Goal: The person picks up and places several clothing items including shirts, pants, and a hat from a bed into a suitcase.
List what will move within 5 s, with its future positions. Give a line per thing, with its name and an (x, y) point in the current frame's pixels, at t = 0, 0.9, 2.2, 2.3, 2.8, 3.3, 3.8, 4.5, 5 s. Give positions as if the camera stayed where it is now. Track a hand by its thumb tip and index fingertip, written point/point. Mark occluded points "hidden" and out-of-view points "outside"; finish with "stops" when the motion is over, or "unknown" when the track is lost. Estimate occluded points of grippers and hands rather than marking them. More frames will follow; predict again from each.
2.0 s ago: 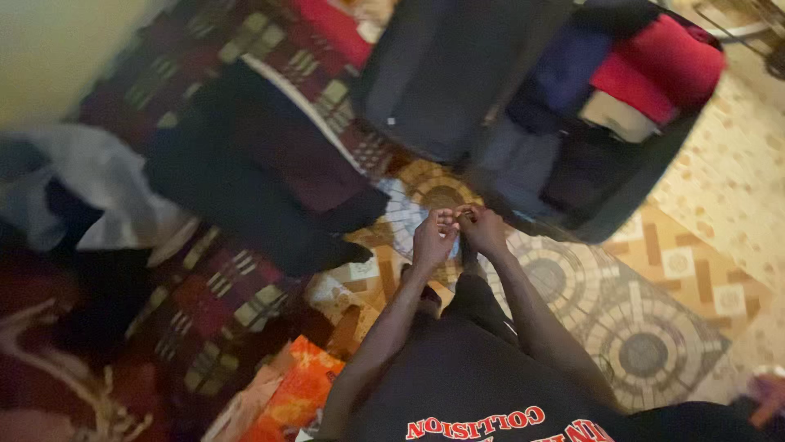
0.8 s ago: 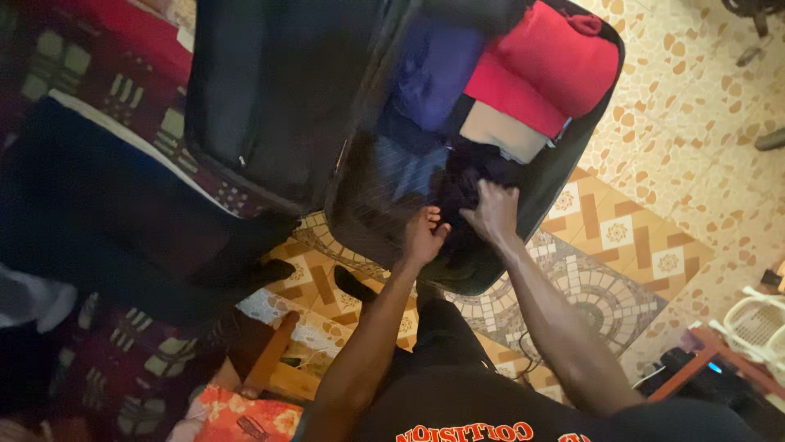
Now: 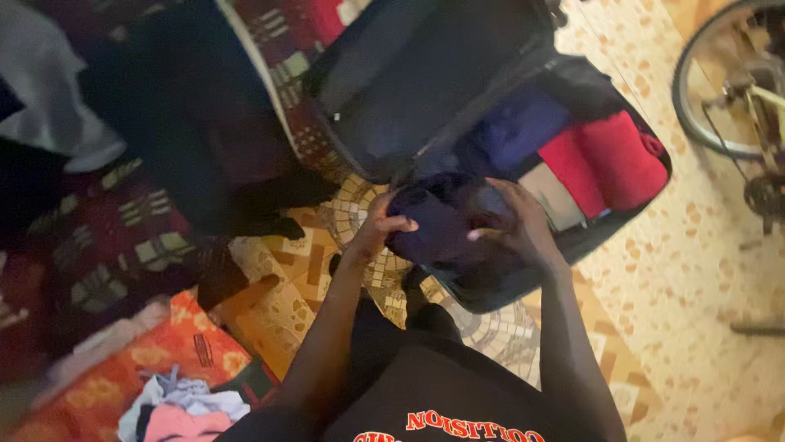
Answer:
dark navy garment: (442, 221) (264, 157) (141, 120) stops
purple garment with light piping: (521, 126) (521, 126) (521, 126) (521, 126) (455, 143) (409, 180) (403, 193) (328, 185) (256, 188)
left hand: (413, 220)/(418, 191) (247, 145)/(226, 120) (369, 204)/(367, 192) (385, 208)/(383, 195) (414, 234)/(410, 224) (390, 190)/(406, 198) (411, 242)/(407, 195) (343, 185)/(352, 174) (238, 193)/(255, 177)
right hand: (478, 230)/(497, 182) (366, 229)/(380, 220) (364, 199)/(371, 187) (389, 208)/(397, 198) (440, 168)/(467, 176) (440, 219)/(434, 205) (408, 212)/(423, 197) (396, 172)/(420, 150) (317, 173)/(315, 169)

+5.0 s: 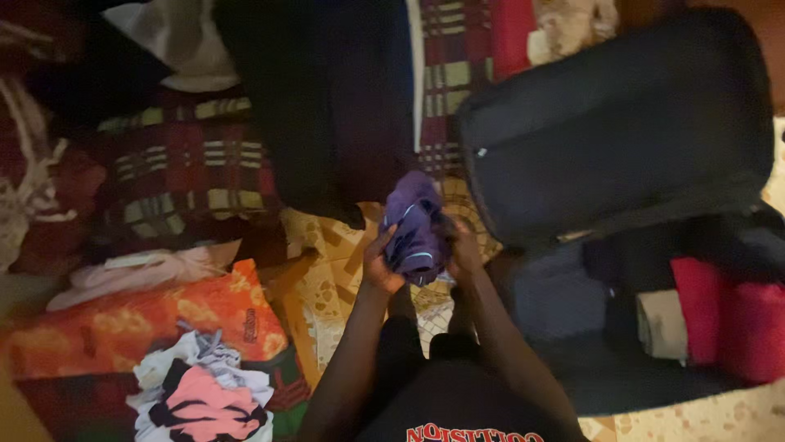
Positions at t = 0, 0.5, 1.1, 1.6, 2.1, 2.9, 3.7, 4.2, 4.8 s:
purple garment with light piping: (415, 231) (375, 144) (389, 25) stops
black trousers: (626, 258) (626, 258) (626, 258) (626, 258) (626, 258) (481, 328) (435, 345) (445, 270) (444, 194)
left hand: (392, 226)/(411, 215) (362, 216)/(363, 204) (406, 217)/(413, 209) (448, 296)/(447, 283) (449, 293)/(450, 283) (469, 291)/(469, 293) (425, 279)/(427, 239) (415, 228)/(412, 176) (395, 204)/(385, 183)
right hand: (447, 219)/(438, 210) (380, 81)/(373, 54) (417, 226)/(422, 223) (472, 273)/(478, 271) (508, 277)/(495, 277) (467, 353)/(463, 342) (484, 307)/(488, 284) (538, 219)/(537, 199) (504, 169)/(504, 174)

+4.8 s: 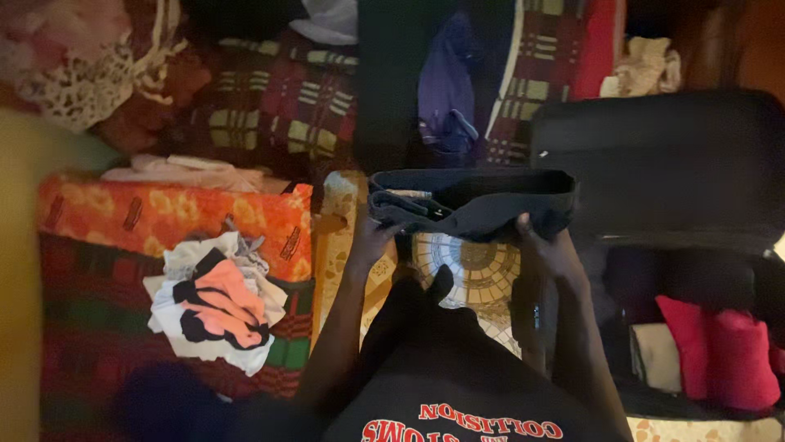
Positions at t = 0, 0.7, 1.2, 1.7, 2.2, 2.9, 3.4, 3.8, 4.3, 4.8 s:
black trousers: (472, 206) (382, 108) (390, 34) (292, 117) stops
dark printed T-shirt: (711, 277) (711, 277) (711, 277) (711, 277) (711, 277) (711, 277) (711, 277) (450, 343) outside outside
left hand: (407, 225)/(402, 203) (334, 90)/(332, 95) (366, 25)/(342, 10) (423, 162)/(418, 152) (423, 277)/(424, 271) (385, 384)/(386, 375) (375, 386)/(376, 374) (380, 369)/(382, 357) (404, 359)/(421, 368) (385, 379)/(401, 356)
right hand: (519, 212)/(517, 218) (413, 114)/(439, 82) (422, 9)/outside (424, 172)/(434, 161) (425, 279)/(439, 276) (385, 380)/(398, 375) (429, 338)/(456, 346) (440, 315)/(468, 315) (422, 413)/(426, 390) (422, 428)/(440, 407)

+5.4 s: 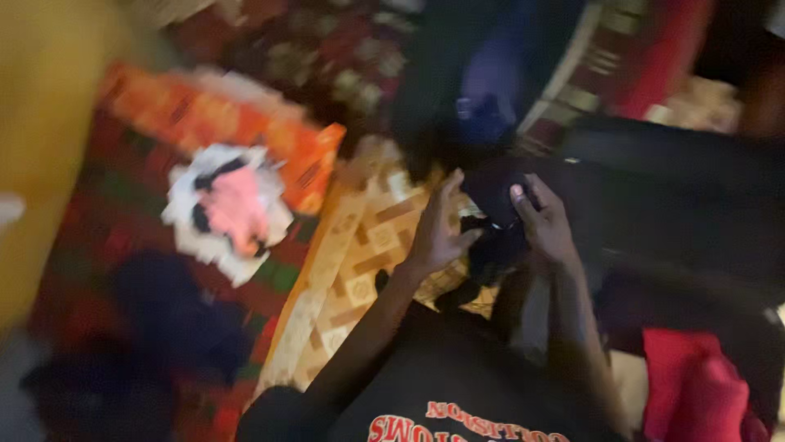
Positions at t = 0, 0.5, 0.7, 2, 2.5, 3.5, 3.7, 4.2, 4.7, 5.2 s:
dark printed T-shirt: (497, 209) (131, 231) (63, 267) (59, 367) (76, 298) (171, 216) (150, 228) (154, 258) stops
left hand: (483, 230)/(458, 176) (273, 210)/(257, 190) (197, 247)/(192, 241) (86, 380)/(116, 381) (160, 286)/(131, 275) (158, 228)/(179, 218) (101, 223)/(101, 217) (168, 240)/(177, 254) (311, 230)/(311, 230) (429, 253)/(426, 248)
right hand: (520, 186)/(510, 177) (331, 175)/(327, 169) (280, 183)/(263, 183) (238, 271)/(235, 263) (180, 278)/(164, 268) (238, 216)/(244, 217) (262, 257)/(263, 263) (211, 242)/(213, 221) (309, 229)/(312, 229) (433, 253)/(431, 252)

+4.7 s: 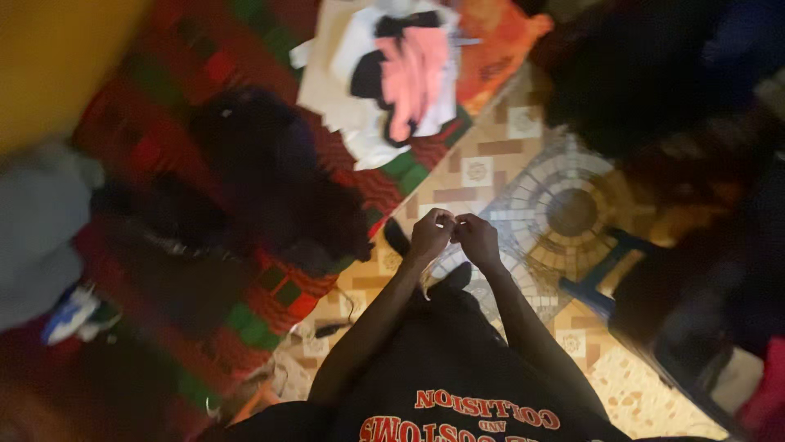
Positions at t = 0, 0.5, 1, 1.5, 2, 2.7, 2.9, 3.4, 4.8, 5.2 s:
red knit sweater: hidden outside outside outside outside (758, 342) (743, 337) (731, 339) (519, 223) (444, 290)
red T-shirt: hidden outside outside outside outside outside (783, 367) outside (573, 284) (442, 271)
left hand: (451, 219)/(447, 217) (576, 298)/(571, 288) (586, 324)/(583, 313) (629, 318)/(624, 309) (656, 337)/(644, 327) (673, 298)/(670, 304) (665, 299)/(659, 304) (667, 311)/(658, 310) (535, 251)/(537, 235) (419, 272)/(414, 257)
right hand: (457, 223)/(456, 221) (579, 298)/(573, 294) (591, 325)/(587, 322) (660, 345)/(656, 363) (718, 367)/(721, 404) (717, 389)/(712, 396) (706, 358)/(715, 396) (776, 373)/(748, 387) (592, 258)/(593, 239) (476, 248)/(473, 233)

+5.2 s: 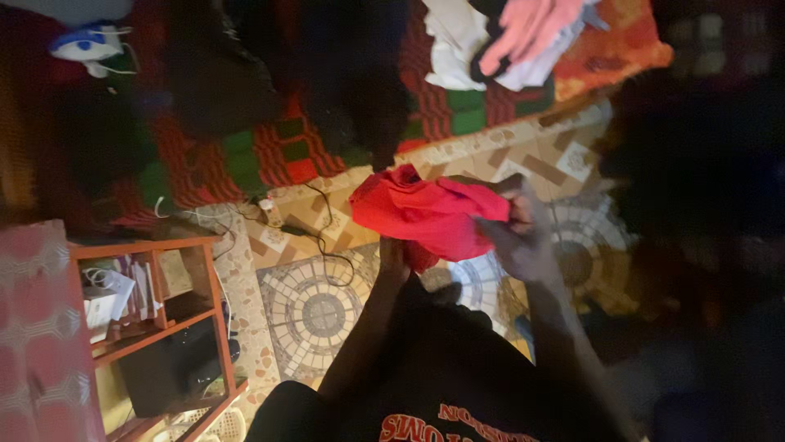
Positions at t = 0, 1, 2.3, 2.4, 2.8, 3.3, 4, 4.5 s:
red knit sweater: (415, 252) (298, 59) outside outside (346, 37) (346, 37) hidden hidden
red T-shirt: (432, 215) outside outside outside outside outside hidden hidden
left hand: (400, 223)/(403, 209) (303, 72)/(300, 78) (346, 20)/(330, 8) (359, 34)/(345, 21) (429, 111)/(424, 102) (516, 279)/(524, 263) (557, 381)/(560, 376) (588, 379)/(591, 371)
right hand: (478, 218)/(486, 201) outside outside (352, 10)/outside (425, 101)/(432, 81) (518, 284)/(532, 279) (561, 385)/(569, 389) (596, 414)/(591, 421)

